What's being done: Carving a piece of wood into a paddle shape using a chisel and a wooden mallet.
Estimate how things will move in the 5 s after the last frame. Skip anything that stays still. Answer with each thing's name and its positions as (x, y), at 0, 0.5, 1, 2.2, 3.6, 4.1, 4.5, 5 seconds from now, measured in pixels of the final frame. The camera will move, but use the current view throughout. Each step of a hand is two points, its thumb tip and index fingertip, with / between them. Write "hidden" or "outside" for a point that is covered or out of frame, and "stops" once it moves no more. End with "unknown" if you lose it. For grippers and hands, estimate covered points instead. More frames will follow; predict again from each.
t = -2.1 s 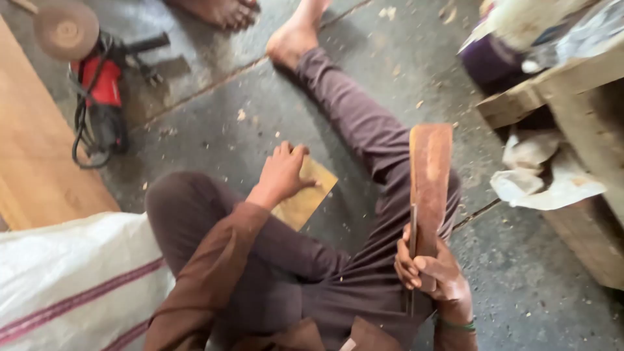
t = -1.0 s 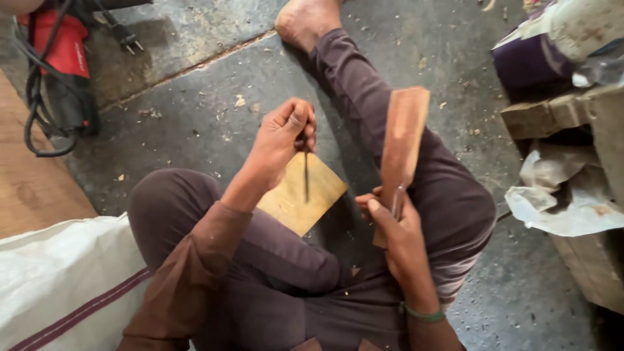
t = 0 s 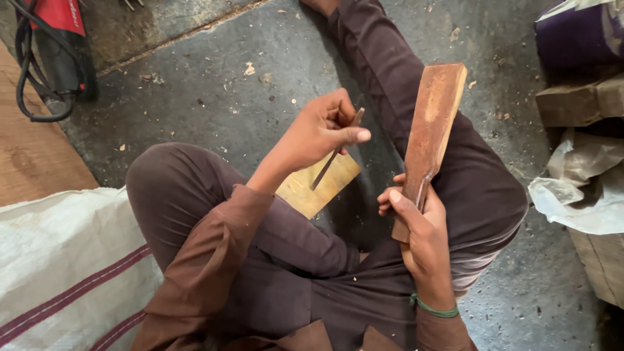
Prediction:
wooden mallet: (431, 146) (462, 141) (464, 165) (436, 160) (433, 180) (433, 180) (461, 166) (409, 155)
thin metal chisel: (337, 149) (360, 138) (366, 142) (371, 144) (374, 142) (372, 138) (373, 140) (364, 131)
left hand: (366, 133)/(348, 124) (386, 130)/(365, 150) (391, 147)/(362, 148) (391, 150)/(362, 155) (381, 153)/(366, 152) (388, 148)/(365, 147) (380, 151)/(359, 148) (373, 138)/(364, 137)
right hand: (396, 192)/(397, 178) (399, 210)/(409, 192) (402, 206)/(418, 186) (397, 201)/(413, 175) (426, 228)/(442, 181) (423, 228)/(439, 181) (438, 218)/(452, 174) (422, 192)/(436, 151)

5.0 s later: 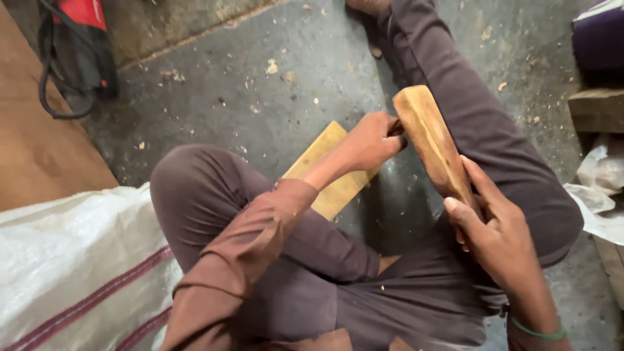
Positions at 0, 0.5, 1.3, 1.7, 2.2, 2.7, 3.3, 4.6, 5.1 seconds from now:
wooden mallet: (441, 159) (468, 134) (497, 123) (485, 128) (477, 144) (514, 116) (497, 107) (484, 130) (508, 124)
thin metal chisel: (390, 132) (387, 127) (387, 132) (382, 123) (380, 123) (378, 121) (383, 125) (376, 130) (379, 129)
left hand: (400, 139)/(389, 138) (396, 137)/(378, 140) (396, 138)/(383, 143) (391, 132)/(370, 137) (388, 134)/(367, 137) (390, 132)/(367, 136) (392, 135)/(371, 139) (386, 139)/(374, 148) (388, 138)/(369, 145)
right hand: (455, 199)/(469, 156) (464, 188)/(486, 142) (461, 197)/(484, 158) (472, 199)/(506, 143) (464, 210)/(496, 156) (476, 190)/(502, 142) (464, 192)/(483, 157) (461, 201)/(485, 151) (474, 199)/(509, 147)

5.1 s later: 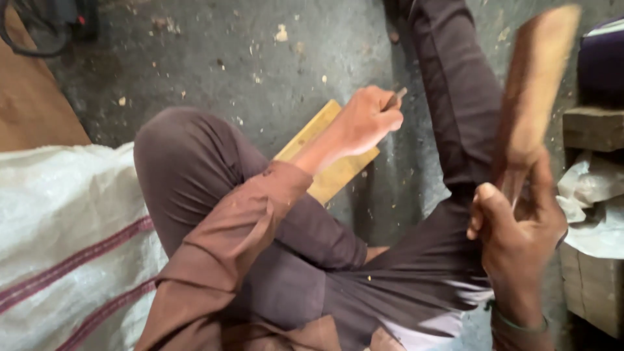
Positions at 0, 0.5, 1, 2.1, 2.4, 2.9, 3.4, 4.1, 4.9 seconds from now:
wooden mallet: (527, 117) (527, 100) (516, 112) (443, 132) (463, 123) (452, 123) (562, 109) (514, 115) (512, 114)
thin metal chisel: (388, 105) (386, 108) (387, 108) (384, 102) (386, 100) (385, 101) (388, 95) (389, 96) (359, 96)
left hand: (396, 117)/(375, 121) (394, 118)/(370, 119) (396, 120)/(374, 121) (391, 112)/(374, 119) (393, 110)/(374, 116) (393, 109)/(376, 115) (399, 105)/(374, 110) (398, 109)/(374, 112) (383, 98)/(357, 105)
right hand: (478, 189)/(521, 141) (489, 177)/(534, 129) (465, 189)/(497, 144) (449, 195)/(475, 143) (458, 180)/(497, 128) (454, 183)/(472, 132) (485, 185)/(495, 158) (456, 175)/(476, 164) (456, 174)/(473, 163)

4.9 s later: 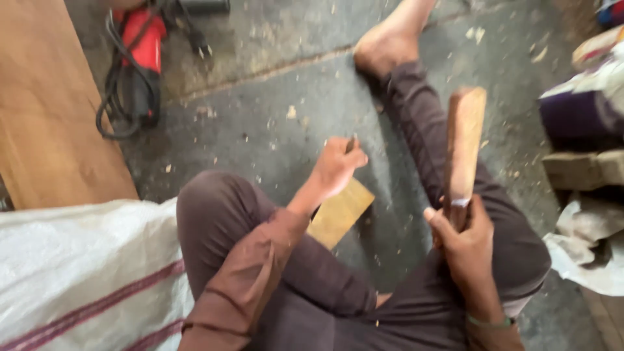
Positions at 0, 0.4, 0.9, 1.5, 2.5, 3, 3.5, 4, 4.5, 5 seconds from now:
wooden mallet: (461, 161) (458, 162) (462, 161) (462, 162) (447, 155) (436, 155) (414, 158) (412, 159) (409, 163) (360, 142)
thin metal chisel: (345, 156) (330, 176) (322, 172) (311, 179) (337, 158) (326, 154) (322, 155) (317, 150) (297, 157) (302, 147)
left hand: (364, 157)/(344, 163) (357, 152)/(334, 162) (341, 151)/(320, 168) (329, 150)/(312, 168) (357, 131)/(342, 144) (343, 122)/(331, 139) (339, 126)/(328, 142) (332, 123)/(318, 140) (310, 130)/(302, 151) (317, 114)/(302, 146)
right hand: (428, 211)/(442, 202) (427, 210)/(441, 201) (428, 210)/(442, 201) (429, 211)/(442, 202) (417, 203)/(430, 196) (414, 205)/(426, 198) (409, 205)/(414, 197) (407, 201)/(411, 195) (407, 204)/(413, 196) (360, 189)/(379, 170)

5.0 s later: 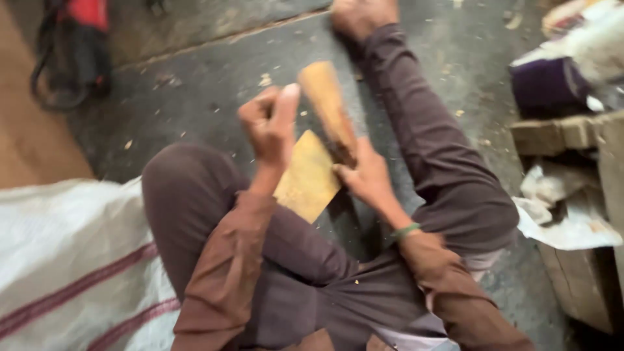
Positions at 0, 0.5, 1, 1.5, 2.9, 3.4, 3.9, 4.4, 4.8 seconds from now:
wooden mallet: (333, 119) (347, 149) (344, 143) (370, 141) (390, 151) (388, 145) (375, 135) (379, 91) (375, 122)
thin metal chisel: (275, 122) (276, 116) (290, 142) (305, 137) (305, 133) (303, 133) (298, 133) (300, 140) (309, 127)
yellowish wooden block: (306, 177) (309, 189) (303, 190) (296, 196) stops
left hand: (289, 87)/(275, 122) (279, 86)/(269, 125) (304, 102)/(295, 127) (325, 113)/(313, 134) (318, 108)/(309, 133) (314, 106)/(308, 132) (309, 107)/(301, 133) (316, 102)/(309, 126) (328, 112)/(313, 132)
right hand: (335, 166)/(353, 146) (348, 192)/(371, 178) (341, 184)/(366, 175) (357, 187)/(373, 182) (369, 205)/(383, 197) (369, 202)/(383, 191) (369, 192)/(381, 179) (378, 151)/(391, 138) (378, 181)/(388, 166)

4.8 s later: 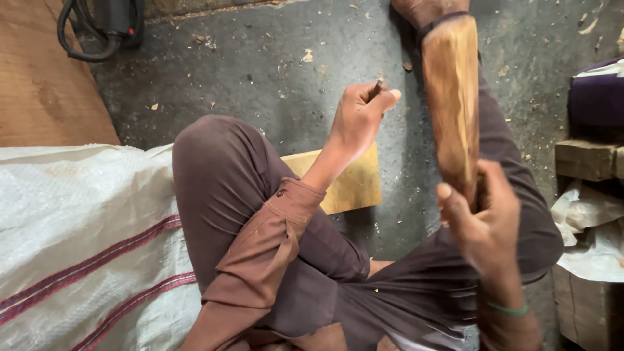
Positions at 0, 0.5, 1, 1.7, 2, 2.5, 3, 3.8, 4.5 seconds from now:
wooden mallet: (455, 117) (435, 153) (483, 147) (472, 142) (533, 122) (534, 115) (532, 107) (525, 105) (473, 136)
thin metal chisel: (369, 105) (385, 116) (417, 124) (420, 118) (418, 111) stops
left hand: (395, 92)/(371, 113) (410, 116)/(390, 128) (431, 133)/(411, 144) (432, 128)/(410, 137) (430, 118)/(406, 130) (429, 114)/(409, 126) (426, 112)/(408, 122) (426, 115)/(405, 126) (433, 116)/(412, 129)
right hand: (442, 186)/(455, 170) (420, 202)/(425, 196) (452, 197)/(452, 186) (464, 196)/(471, 181) (474, 191)/(504, 169) (489, 180)/(502, 165) (489, 181)/(507, 154) (489, 181)/(512, 166) (484, 199)/(504, 186)

